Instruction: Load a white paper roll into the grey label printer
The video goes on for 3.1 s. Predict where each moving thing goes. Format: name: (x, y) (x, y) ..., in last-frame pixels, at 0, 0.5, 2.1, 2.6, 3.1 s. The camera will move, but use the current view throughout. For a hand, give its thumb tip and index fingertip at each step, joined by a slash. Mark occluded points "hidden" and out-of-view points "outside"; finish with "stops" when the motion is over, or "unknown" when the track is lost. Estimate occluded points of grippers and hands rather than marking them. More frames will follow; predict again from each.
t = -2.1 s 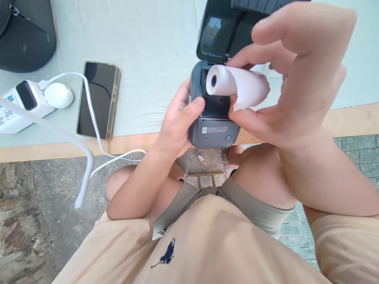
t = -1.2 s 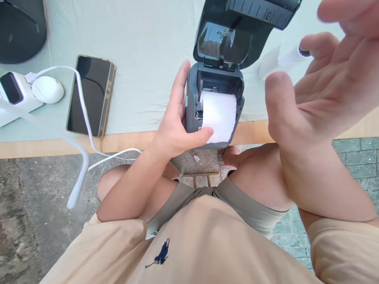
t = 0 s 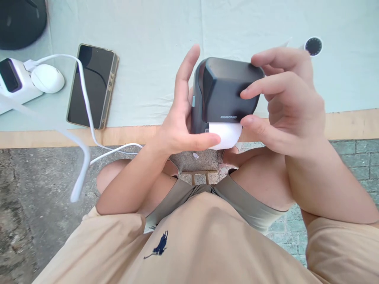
white paper roll with narrow core: (225, 133) (217, 136) hidden (223, 105) hidden
left hand: (216, 137)/(196, 49) (212, 126)/(212, 78) unknown
right hand: (240, 125)/(242, 95) (227, 120)/(234, 62) unknown

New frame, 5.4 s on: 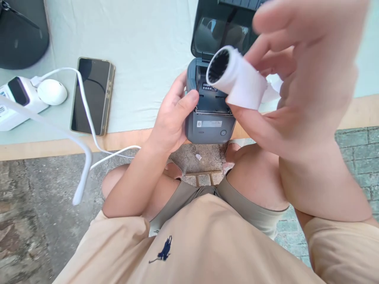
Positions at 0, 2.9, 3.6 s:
white paper roll with wide black core: (238, 77) (212, 132) (208, 130)
left hand: (201, 90)/(205, 67) (216, 94)/(193, 43) (204, 99)/(206, 67)

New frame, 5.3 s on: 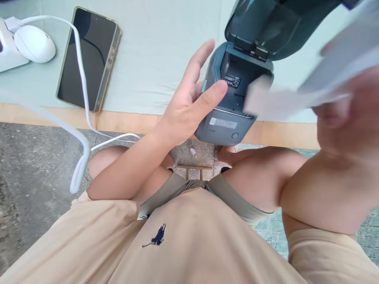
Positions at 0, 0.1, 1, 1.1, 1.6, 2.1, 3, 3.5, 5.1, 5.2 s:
grey label printer: (234, 91) (233, 88) (233, 86) (234, 85) (234, 86) (232, 92) (235, 92) (239, 97) stops
white paper roll with narrow core: (295, 101) (295, 101) (295, 101) (295, 101) (326, 80) (271, 84) (240, 102) (239, 109) hidden hidden
left hand: (221, 83)/(221, 41) (215, 70)/(223, 47) (216, 63)/(234, 47) (214, 63)/(233, 47) (217, 63)/(231, 45) (225, 84)/(227, 47) (233, 120)/(220, 46) (227, 129)/(226, 50) unknown

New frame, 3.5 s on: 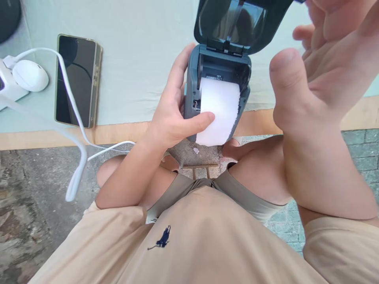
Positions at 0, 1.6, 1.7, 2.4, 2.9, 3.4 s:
grey label printer: (218, 91) (214, 89) (214, 89) (217, 85) (216, 93) (212, 83)
white paper roll with narrow core: (220, 103) hidden hidden (221, 89) (225, 98) (358, 13)
right hand: (283, 59)/outside (233, 107)/(239, 52) (233, 109)/(235, 56) unknown

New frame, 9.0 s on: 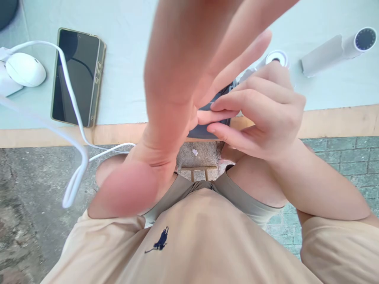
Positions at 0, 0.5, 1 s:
right hand: (213, 126)/(220, 112) (212, 128)/(204, 115) (216, 135)/(221, 122)

